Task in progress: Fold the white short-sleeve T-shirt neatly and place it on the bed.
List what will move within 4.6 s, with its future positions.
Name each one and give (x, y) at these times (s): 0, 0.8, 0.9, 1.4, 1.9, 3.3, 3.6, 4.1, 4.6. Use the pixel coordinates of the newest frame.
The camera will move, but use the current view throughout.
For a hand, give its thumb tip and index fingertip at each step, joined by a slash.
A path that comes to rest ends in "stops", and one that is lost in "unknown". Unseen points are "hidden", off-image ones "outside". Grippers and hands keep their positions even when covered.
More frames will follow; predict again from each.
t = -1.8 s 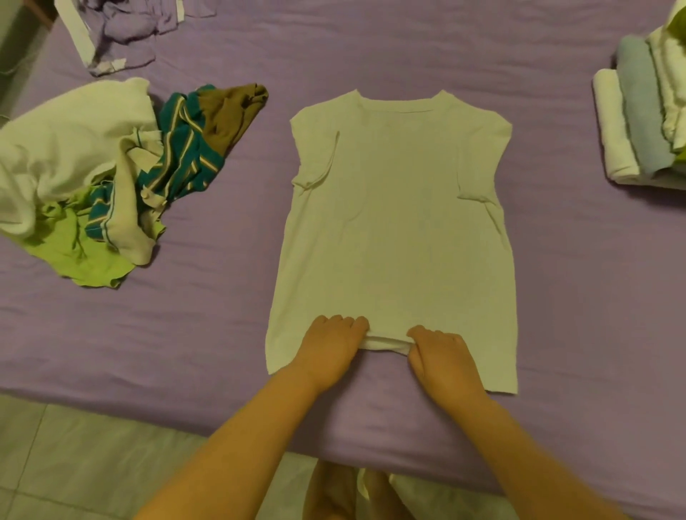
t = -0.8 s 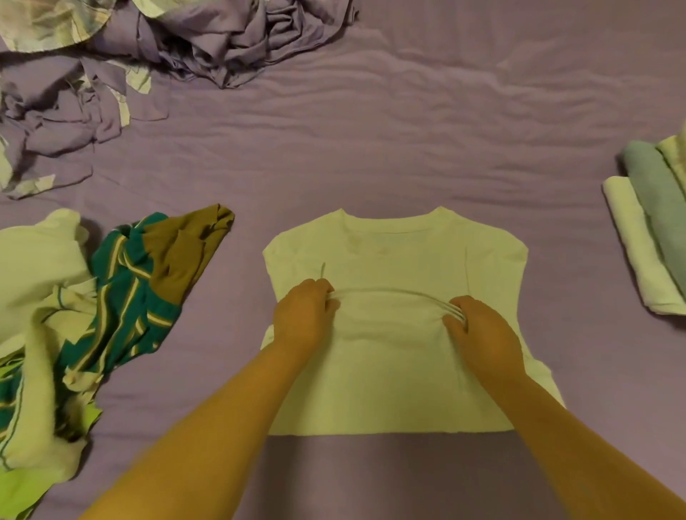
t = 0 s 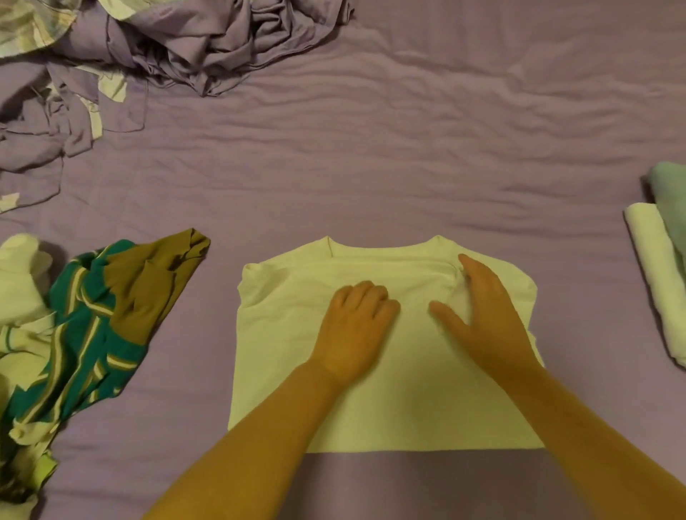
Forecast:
white crew-neck T-shirt: (388, 352) (404, 346) (404, 344) (398, 339) (382, 337) (370, 354) (357, 378) (428, 390) (494, 364)
left hand: (372, 323)/(385, 306) (375, 256)/(378, 255) (371, 250)/(375, 246) (379, 248)/(372, 253) (339, 281)/(334, 267) (266, 325)/(256, 320) (216, 307)/(272, 299) (378, 279)/(406, 289) (432, 346)/(408, 308)
right hand: (429, 300)/(459, 255) (521, 274)/(528, 258) (523, 274)/(529, 258) (527, 273)/(528, 257) (386, 292)/(391, 264) (289, 342)/(310, 312) (253, 327)/(264, 277) (427, 322)/(415, 272) (528, 341)/(562, 324)

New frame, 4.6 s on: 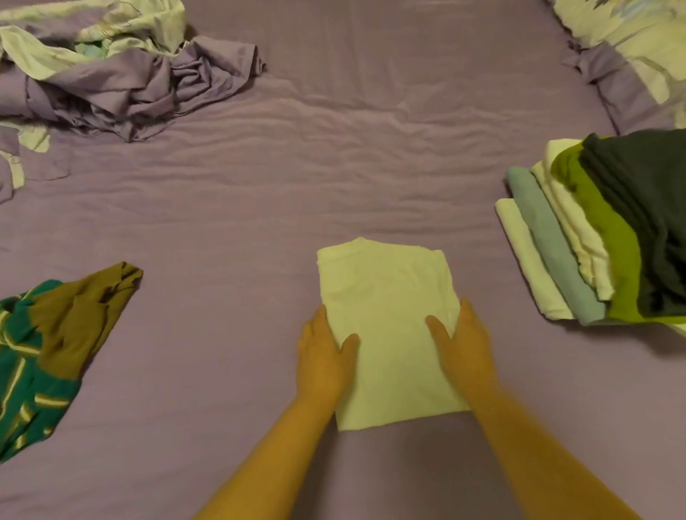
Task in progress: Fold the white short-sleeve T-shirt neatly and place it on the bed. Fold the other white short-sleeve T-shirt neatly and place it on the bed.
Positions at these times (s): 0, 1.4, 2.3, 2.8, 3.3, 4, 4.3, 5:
white crew-neck T-shirt: (392, 332) outside (649, 209) outside outside stops
left hand: (354, 333)/(333, 306) outside outside/(642, 172) outside outside unknown
right hand: (430, 316)/(458, 299) outside outside outside outside unknown

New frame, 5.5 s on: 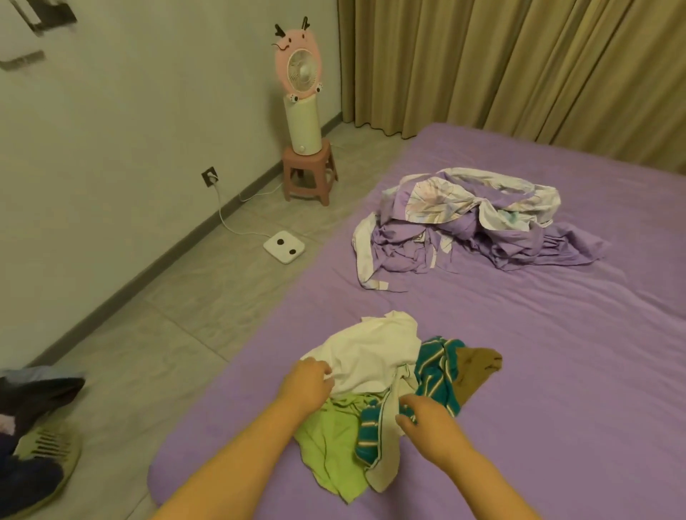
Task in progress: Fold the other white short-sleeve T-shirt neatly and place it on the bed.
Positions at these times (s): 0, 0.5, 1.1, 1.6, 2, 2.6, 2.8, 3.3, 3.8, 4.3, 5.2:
white V-neck T-shirt: (364, 352) (370, 370) (421, 404) (476, 373) (563, 437) (565, 491) (542, 472) outside outside outside outside
left hand: (330, 376)/(327, 367) (328, 350)/(320, 352) (442, 409)/(436, 411) outside outside unknown
right hand: (396, 412)/(397, 397) (377, 365)/(381, 357) (455, 376)/(455, 367) (654, 470)/(655, 455) outside unknown

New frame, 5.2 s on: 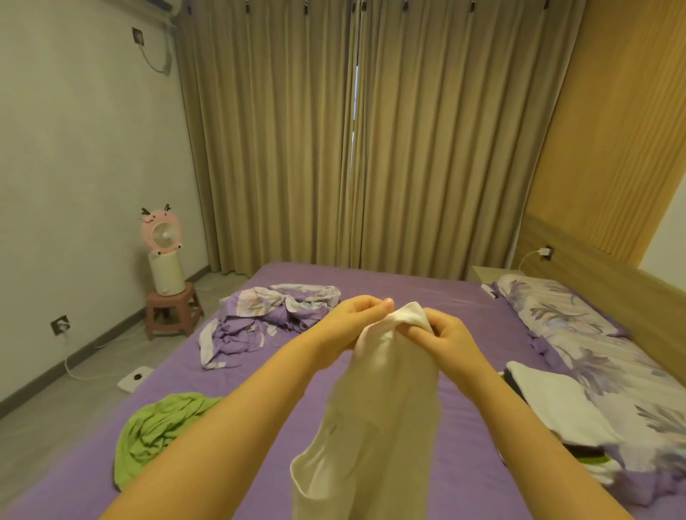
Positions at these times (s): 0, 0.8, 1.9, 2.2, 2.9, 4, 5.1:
white V-neck T-shirt: (377, 423) (383, 407) (400, 433) (406, 434) (392, 497) (391, 458) (389, 456)
left hand: (397, 302)/(396, 319) (405, 318)/(404, 312) (350, 354)/(345, 374) (350, 343)/(354, 342) (343, 415)/(341, 419) (352, 379)/(347, 383) (433, 422)/(423, 408)
right hand: (401, 324)/(396, 328) (421, 311)/(417, 318) (492, 331)/(486, 330) (506, 342)/(502, 341) (450, 438)/(447, 443) (432, 394)/(430, 398) (445, 428)/(449, 416)

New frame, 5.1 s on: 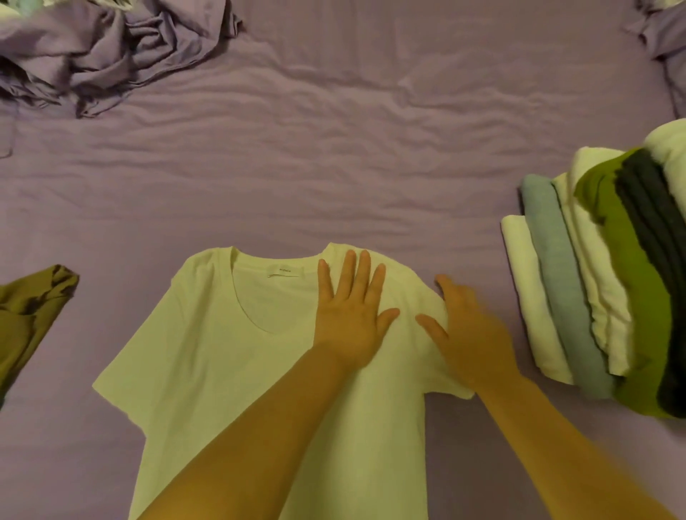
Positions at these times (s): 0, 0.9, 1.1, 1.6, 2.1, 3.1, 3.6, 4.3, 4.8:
white V-neck T-shirt: (287, 413) (297, 421) (298, 413) (264, 420) (277, 421) (280, 491) outside outside (262, 519)
left hand: (394, 304)/(374, 264) (198, 339)/(194, 297) (164, 313)/(148, 283) (118, 289)/(92, 288) (186, 347)/(189, 309) outside outside outside outside
right hand: (422, 314)/(434, 278) (253, 367)/(276, 348) (212, 363)/(237, 337) (232, 332)/(217, 293) (190, 353)/(209, 311) outside outside outside outside

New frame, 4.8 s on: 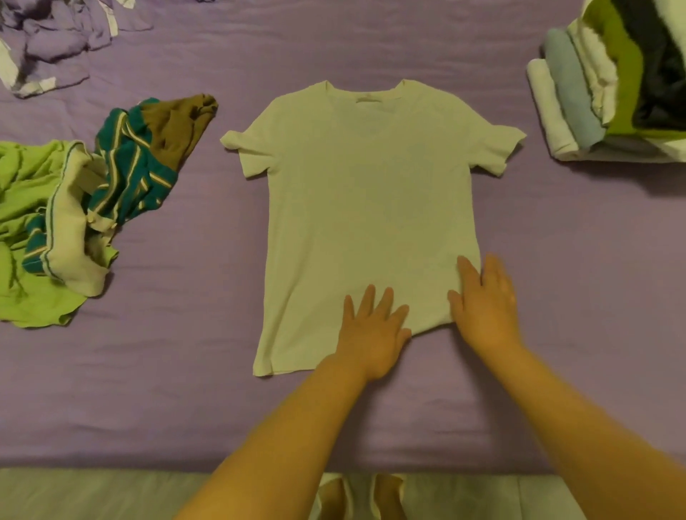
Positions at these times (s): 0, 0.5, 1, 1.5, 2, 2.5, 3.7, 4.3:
left hand: (404, 326)/(403, 301) (397, 304)/(401, 278) (395, 329)/(396, 303) (374, 387)/(382, 353) (383, 334)/(380, 333) (372, 315)/(383, 318) (379, 346)/(377, 347) (424, 337)/(428, 311)
right hand: (454, 293)/(462, 261) (476, 276)/(476, 253) (501, 315)/(501, 283) (474, 345)/(474, 321) (427, 341)/(427, 339) (407, 344)/(406, 325) (425, 341)/(426, 339) (476, 330)/(475, 302)

